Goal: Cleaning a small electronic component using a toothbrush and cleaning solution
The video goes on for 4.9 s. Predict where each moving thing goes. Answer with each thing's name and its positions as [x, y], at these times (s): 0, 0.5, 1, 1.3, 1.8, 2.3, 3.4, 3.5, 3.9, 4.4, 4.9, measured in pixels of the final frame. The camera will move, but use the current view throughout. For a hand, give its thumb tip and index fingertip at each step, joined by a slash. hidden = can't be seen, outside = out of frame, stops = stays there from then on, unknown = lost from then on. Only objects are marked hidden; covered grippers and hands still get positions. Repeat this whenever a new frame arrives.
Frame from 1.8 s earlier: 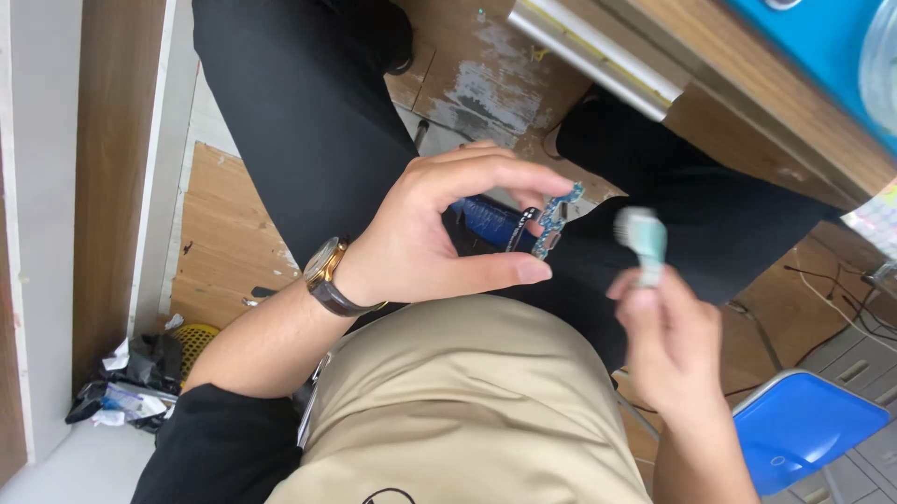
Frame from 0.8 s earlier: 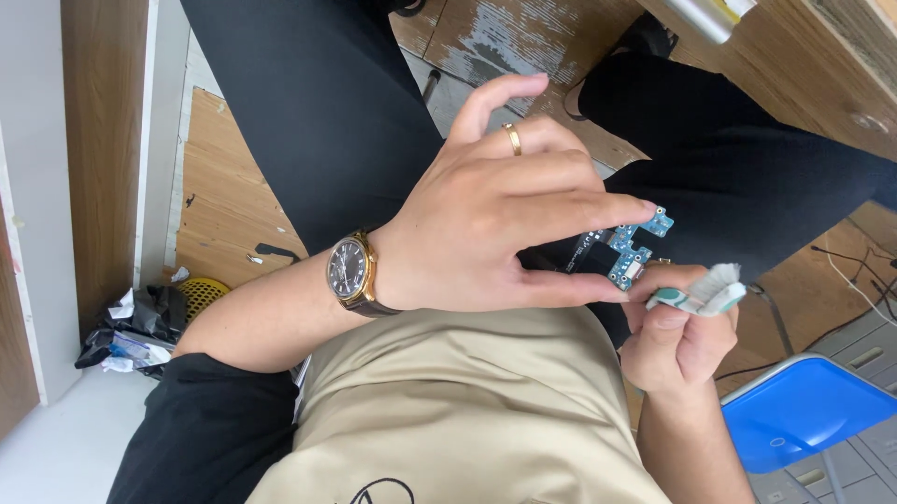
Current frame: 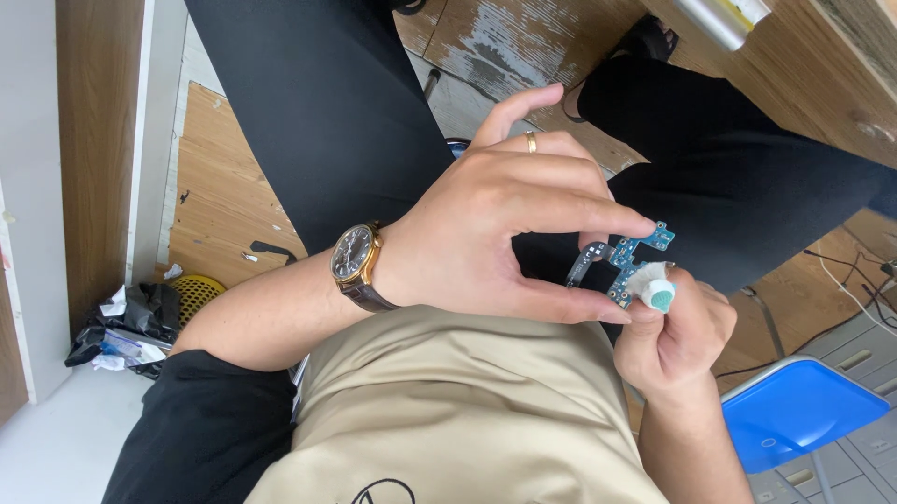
small blue circuit board with black ribbon cable: [625, 256] [629, 275] [623, 258] [618, 265] [615, 257] [619, 249] [617, 253] [611, 240] [607, 250] [616, 252] [609, 249]
white and teal toothbrush: [655, 294] [652, 323] [645, 307] [679, 332] [666, 326] [634, 319] [636, 329] [639, 314] [651, 322] [636, 323] [658, 323]
left hand: [627, 309]/[645, 240] [624, 333]/[655, 248] [617, 313]/[644, 239] [602, 326]/[643, 248] [598, 316]/[639, 243] [599, 312]/[641, 242] [598, 312]/[639, 246] [597, 298]/[636, 233] [592, 306]/[636, 239] [600, 307]/[645, 243] [591, 303]/[639, 234]
right hand: [645, 305]/[640, 305] [654, 318]/[634, 295] [649, 300]/[636, 285] [671, 323]/[647, 312] [670, 320]/[652, 310] [650, 316]/[631, 306] [645, 327]/[628, 316] [651, 315]/[637, 311] [660, 315]/[644, 315] [651, 314]/[639, 314] [668, 317]/[653, 311]

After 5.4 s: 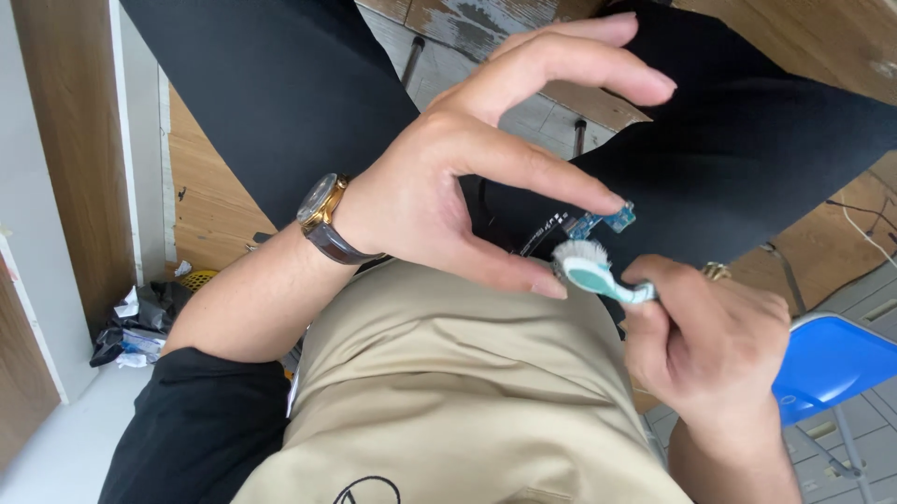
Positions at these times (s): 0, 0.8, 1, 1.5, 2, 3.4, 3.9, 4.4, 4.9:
small blue circuit board with black ribbon cable: [583, 228] [575, 286] [567, 266] [561, 251] [583, 236] [583, 289] [579, 313] [600, 334] [601, 396]
white and teal toothbrush: [629, 294] [636, 338] [660, 341] [641, 311] [634, 302] [770, 309] [729, 294] [758, 287] [785, 279]
left hand: [565, 293]/[615, 216] [555, 354]/[602, 278] [549, 330]/[599, 259] [561, 315]/[593, 253] [576, 303]/[618, 239] [560, 342]/[619, 277] [548, 373]/[610, 298] [624, 385]/[579, 320] [582, 431]/[646, 346]
right hand: [647, 286]/[633, 276] [635, 314]/[620, 310] [674, 319]/[647, 309] [644, 305]/[636, 299] [640, 294]/[630, 291] [744, 313]/[699, 278] [709, 296]/[667, 270] [726, 288]/[684, 257] [730, 279]/[692, 275]

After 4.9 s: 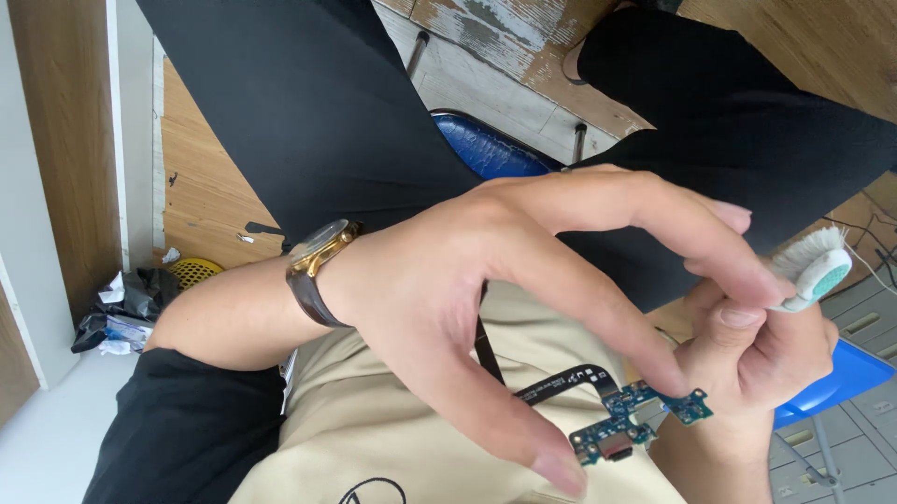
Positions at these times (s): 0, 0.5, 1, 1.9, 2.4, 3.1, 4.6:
small blue circuit board with black ribbon cable: [625, 413] [646, 357] [649, 333] [621, 412] [630, 412] [628, 431] [627, 374]
white and teal toothbrush: [796, 298] [794, 292] [785, 289] [776, 284] [778, 279] [754, 274] [764, 336]
left hand: [605, 447]/[671, 365] [577, 378]/[635, 309] [582, 447]/[651, 373] [584, 490]/[640, 399] [607, 486]/[661, 394] [586, 473]/[674, 414] [592, 439]/[670, 355]
right hand: [743, 296]/[700, 288] [725, 314]/[713, 319] [737, 295]/[708, 276] [720, 290]/[702, 267] [730, 293]/[701, 254] [703, 270]/[687, 273] [735, 344]/[700, 303]

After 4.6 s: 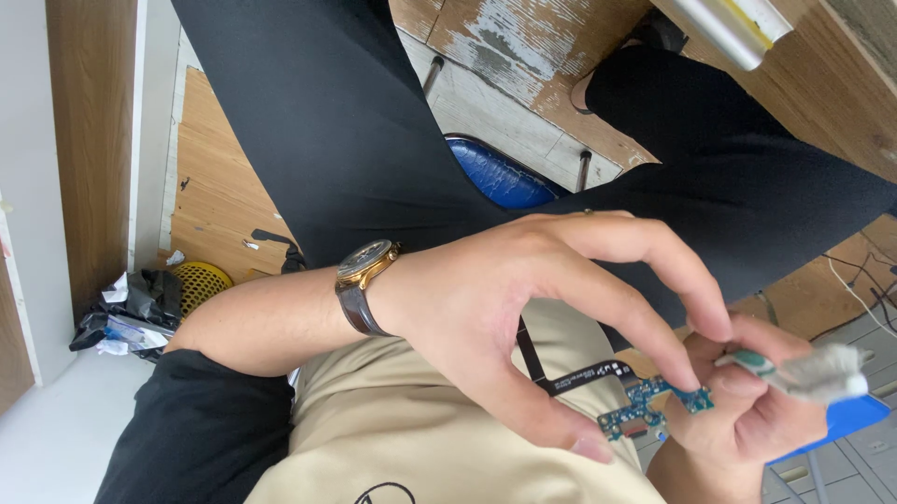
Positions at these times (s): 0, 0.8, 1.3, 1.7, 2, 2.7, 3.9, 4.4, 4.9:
small blue circuit board with black ribbon cable: [643, 400] [616, 290] [636, 319] [626, 281] [622, 295] [632, 279] [599, 341] hidden hidden
white and teal toothbrush: [768, 370] [661, 348] [706, 383] [662, 346] [666, 348] [676, 347] [820, 343] [783, 367] [708, 384]
left hand: [608, 462]/[685, 385] [606, 352]/[644, 289] [615, 381]/[664, 310] [624, 342]/[658, 281] [613, 359]/[658, 290] [617, 340]/[665, 273] [612, 282]/[600, 286] [602, 272]/[572, 298] [618, 248]/[571, 297]
right hand: [740, 376]/[706, 333] [658, 350]/[645, 337] [683, 362]/[667, 341] [655, 338]/[642, 323] [658, 344]/[652, 323] [677, 334]/[669, 320] [802, 356]/[776, 340] [782, 383]/[776, 364] [721, 389]/[739, 379]

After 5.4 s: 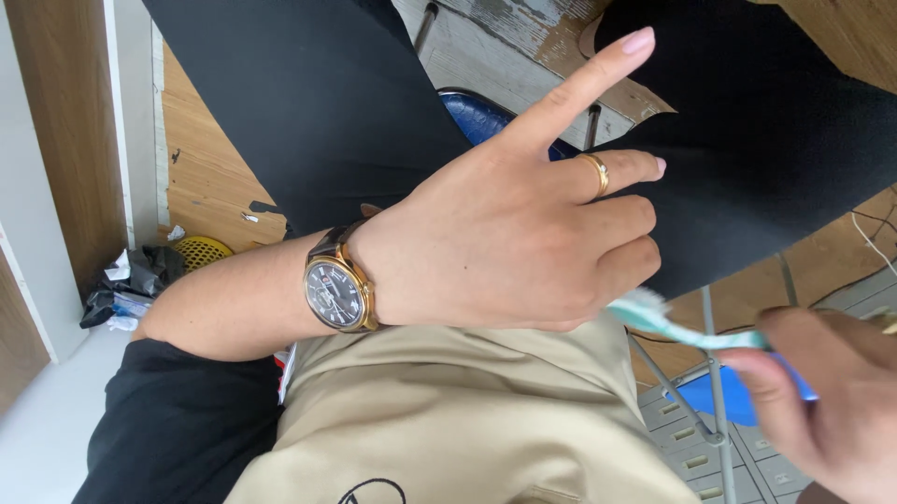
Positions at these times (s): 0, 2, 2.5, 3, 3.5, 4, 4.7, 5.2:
small blue circuit board with black ribbon cable: hidden [613, 204] [633, 221] [632, 249] hidden hidden [634, 262] hidden
white and teal toothbrush: [719, 342] hidden hidden [775, 354] [740, 301] [719, 304] [768, 318] [696, 300]
left hand: [629, 201]/[582, 253] [588, 220]/[628, 177] [593, 240]/[641, 186] [589, 260]/[605, 205] [564, 215]/[581, 238] [564, 228]/[569, 250] [549, 236]/[570, 246] [557, 223]/[567, 252]

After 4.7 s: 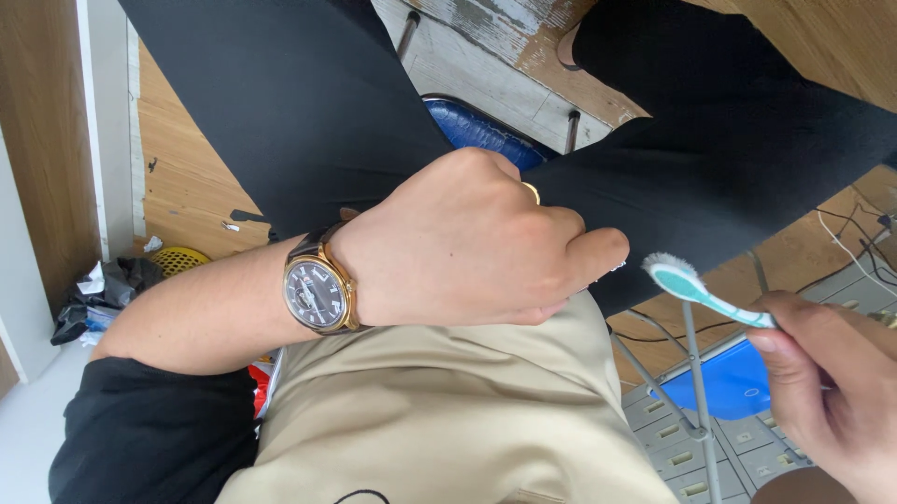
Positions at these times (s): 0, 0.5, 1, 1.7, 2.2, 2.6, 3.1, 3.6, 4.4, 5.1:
small blue circuit board with black ribbon cable: [618, 266] hidden hidden hidden [583, 197] [601, 220] [590, 213] [597, 218] [584, 201] [607, 188]
white and teal toothbrush: [746, 316] [677, 301] [671, 317] [669, 326] [868, 324] [754, 292] [634, 275] [699, 298] [622, 270] [725, 287]
left hand: [536, 243]/[557, 252] [544, 229]/[554, 258] [555, 240]/[552, 272] [549, 250]/[551, 269] [530, 216]/[615, 174] [539, 233]/[635, 201] [545, 230]/[637, 175] [528, 231]/[634, 206] [541, 219]/[651, 170] [537, 198]/[659, 163]
right hand: [765, 330]/[761, 307] [703, 306]/[697, 281] [690, 325]/[687, 293] [694, 335]/[690, 310] [864, 329]/[819, 306] [748, 305]/[734, 264] [627, 291]/[608, 273] [677, 296]/[653, 279] [616, 286]/[605, 258] [715, 286]/[687, 246]

